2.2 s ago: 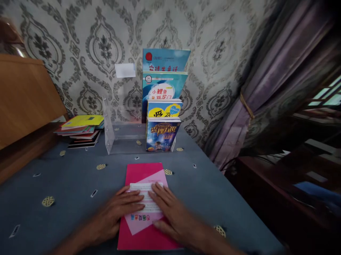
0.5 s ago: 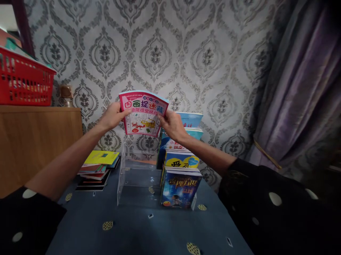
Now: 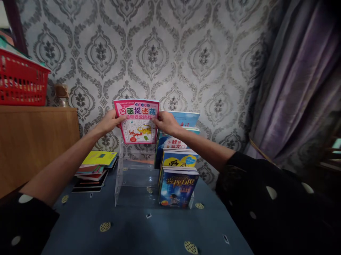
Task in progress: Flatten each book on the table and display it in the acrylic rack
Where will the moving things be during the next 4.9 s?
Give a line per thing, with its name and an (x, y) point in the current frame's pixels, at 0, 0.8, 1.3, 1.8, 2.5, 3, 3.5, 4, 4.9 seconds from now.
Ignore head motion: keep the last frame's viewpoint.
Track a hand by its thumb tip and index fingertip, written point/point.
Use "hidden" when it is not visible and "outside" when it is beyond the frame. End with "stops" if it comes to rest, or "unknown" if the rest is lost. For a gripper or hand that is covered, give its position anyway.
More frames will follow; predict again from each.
pink picture puzzle book: (138, 123) (141, 132) stops
yellow math workbook: (100, 158) (100, 158) (100, 158) (100, 158) (100, 158) (100, 158) (100, 158) (99, 159) outside
left hand: (129, 117)/(127, 116) (134, 123)/(133, 122) (135, 125)/(133, 122) (134, 121)/(133, 123) (130, 127)/(129, 126) (130, 130)/(130, 126) (115, 160)/(113, 153) (104, 166)/(104, 165) outside/(49, 250)
right hand: (152, 119)/(152, 122) (157, 112)/(151, 111) (161, 115)/(154, 114) (159, 131)/(151, 129) (139, 224)/(128, 223) (133, 253)/(124, 245) (131, 247)/(124, 250) (132, 248)/(125, 250) (132, 252)/(121, 254)

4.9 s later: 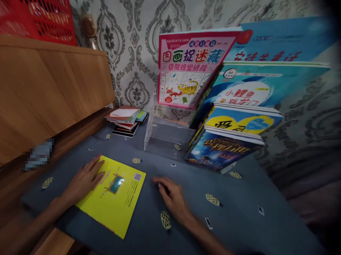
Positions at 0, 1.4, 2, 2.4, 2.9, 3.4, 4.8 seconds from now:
yellow math workbook: (112, 191) (165, 197) (162, 199) stops
left hand: (102, 171)/(104, 162) (148, 180)/(147, 168) (170, 187)/(170, 174) (183, 192)/(187, 178) (196, 194)/(202, 184) (199, 198)/(210, 197) (153, 157)/(158, 161)
right hand: (159, 184)/(150, 182) (190, 190)/(183, 181) (191, 194)/(183, 183) (202, 190)/(195, 175) (209, 186)/(203, 173) (208, 184)/(203, 169) (161, 188)/(154, 177)

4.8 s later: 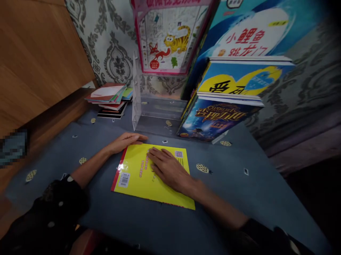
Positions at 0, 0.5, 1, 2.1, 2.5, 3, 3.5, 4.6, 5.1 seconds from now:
yellow math workbook: (153, 174) (153, 174) (153, 174) (153, 174) (157, 185) (162, 190) (175, 168) (163, 192) (156, 181)
left hand: (140, 136)/(147, 139) (135, 132)/(145, 139) (138, 138)/(146, 144) (148, 161)/(152, 148) (156, 231)/(170, 197) (151, 222)/(172, 217) (150, 166)/(148, 175) (143, 164)/(144, 151) (157, 161)/(157, 148)
right hand: (151, 164)/(145, 155) (122, 163)/(118, 157) (106, 214)/(99, 193) (165, 164)/(164, 152) (170, 174)/(168, 160) (188, 191)/(182, 176) (241, 174)/(198, 182) (189, 179)/(184, 178) (192, 181)/(187, 181)

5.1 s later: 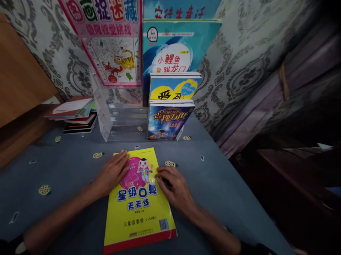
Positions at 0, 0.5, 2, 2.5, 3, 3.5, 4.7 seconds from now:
left hand: (129, 167)/(129, 154) (146, 166)/(147, 153) (147, 158)/(152, 147) (153, 176)/(158, 161) outside/(161, 242) outside/(159, 242) outside/(110, 246)
right hand: (159, 178)/(155, 179) (159, 177)/(156, 180) (157, 156)/(149, 153) (157, 155)/(153, 149) (153, 159)/(151, 151) (146, 181)/(146, 164) (159, 254)/(143, 244)

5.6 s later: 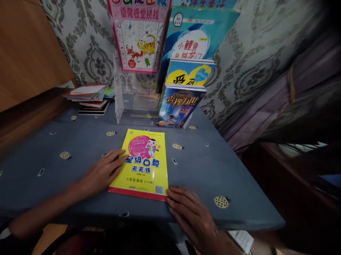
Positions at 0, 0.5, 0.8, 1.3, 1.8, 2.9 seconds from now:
yellow math workbook: (142, 163) (142, 163) (143, 161) (145, 156) (134, 139) (184, 80)
left hand: (122, 166)/(130, 158) (125, 142)/(128, 137) (137, 147)/(140, 143) (134, 144)/(137, 134) (122, 133)/(126, 135) (174, 78)/(176, 66)
right hand: (175, 206)/(162, 199) (167, 195)/(163, 198) (170, 192)/(168, 186) (170, 182)/(159, 172) (187, 165)/(177, 166) (205, 104)/(198, 109)

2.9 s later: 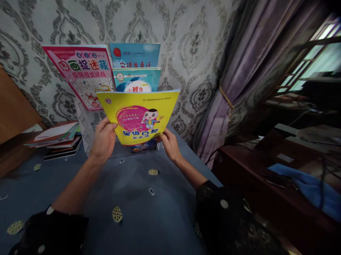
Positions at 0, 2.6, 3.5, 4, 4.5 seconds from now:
yellow math workbook: (139, 117) (79, 69) (88, 77) (85, 81) (88, 76)
left hand: (121, 124)/(122, 115) (76, 79)/(83, 83) (76, 76)/(82, 75) (77, 80)/(81, 77) (73, 136)/(67, 132)
right hand: (160, 134)/(157, 137) (103, 56)/(101, 28) (112, 58)/(104, 40) (106, 119)/(93, 110) (115, 179)/(110, 181)

